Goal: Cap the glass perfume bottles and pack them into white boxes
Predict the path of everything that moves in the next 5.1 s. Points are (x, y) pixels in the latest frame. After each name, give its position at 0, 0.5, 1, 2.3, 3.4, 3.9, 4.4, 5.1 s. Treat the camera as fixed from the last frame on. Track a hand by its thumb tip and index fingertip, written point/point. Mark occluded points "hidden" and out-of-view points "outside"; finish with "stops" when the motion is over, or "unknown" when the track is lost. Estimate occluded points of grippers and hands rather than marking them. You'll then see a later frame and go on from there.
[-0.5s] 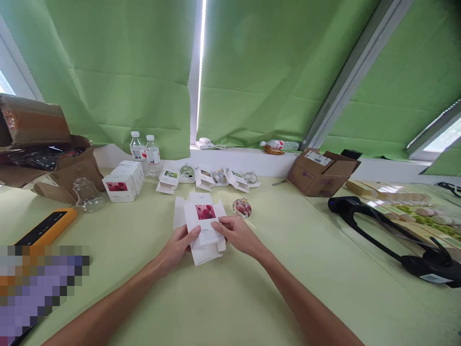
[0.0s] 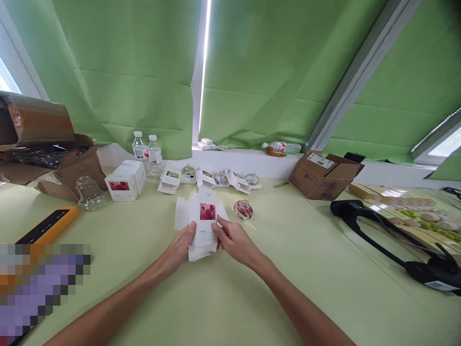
white carton with pink flower picture: (206, 223) (201, 228) (199, 232) (202, 223) stops
left hand: (198, 223)/(212, 225) (202, 229)/(207, 225) (201, 229)/(207, 222) (193, 219)/(198, 213) (193, 216)/(198, 211) (195, 218)/(199, 214) stops
right hand: (214, 225)/(211, 233) (204, 242)/(205, 226) (202, 247)/(204, 228) (208, 236)/(202, 241) (213, 227)/(206, 221) (215, 221)/(207, 219) (215, 222)/(210, 232) (214, 223)/(212, 236)

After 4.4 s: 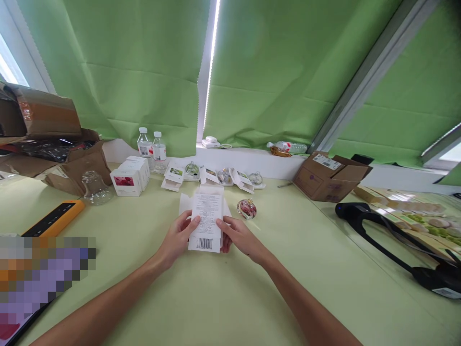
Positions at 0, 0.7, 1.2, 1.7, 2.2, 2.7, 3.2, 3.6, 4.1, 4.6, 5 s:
right hand: (219, 220)/(214, 230) (218, 221)/(215, 234) (216, 224)/(212, 233) (215, 225)/(212, 234) (214, 225)/(212, 235) stops

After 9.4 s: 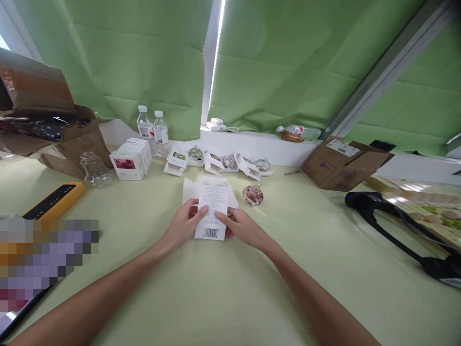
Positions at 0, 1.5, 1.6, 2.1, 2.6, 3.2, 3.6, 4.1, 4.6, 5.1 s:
left hand: (207, 207)/(208, 206) (208, 206)/(209, 206) (208, 206)/(209, 207) (208, 207)/(209, 207) (208, 207)/(209, 207) (208, 207)/(209, 207) (208, 207)/(209, 207) (206, 203)/(209, 204) (205, 203)/(208, 194) (205, 202)/(207, 196)

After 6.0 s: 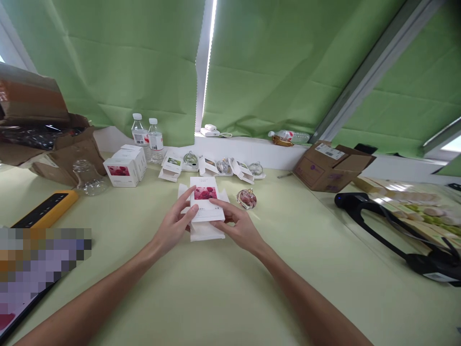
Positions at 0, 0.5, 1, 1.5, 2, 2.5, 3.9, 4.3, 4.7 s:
left hand: (197, 205)/(196, 188) (205, 215)/(202, 193) (203, 212)/(200, 191) (203, 215)/(201, 191) (203, 217)/(200, 190) (204, 218)/(200, 190) (205, 219)/(201, 191) (203, 215)/(200, 189) (200, 216)/(199, 189)

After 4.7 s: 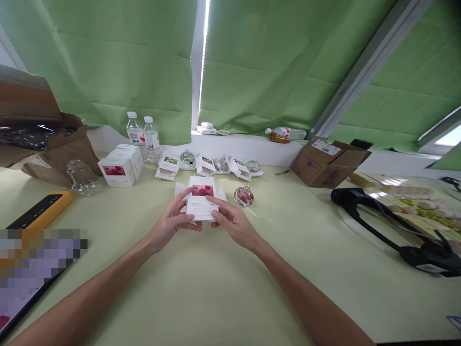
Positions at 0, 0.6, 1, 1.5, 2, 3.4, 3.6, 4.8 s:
left hand: (195, 214)/(195, 187) (194, 212)/(195, 186) (195, 211)/(194, 186) (195, 211)/(196, 192) (197, 212)/(197, 194) (195, 209)/(202, 198) (196, 210)/(202, 201) (196, 210)/(202, 203)

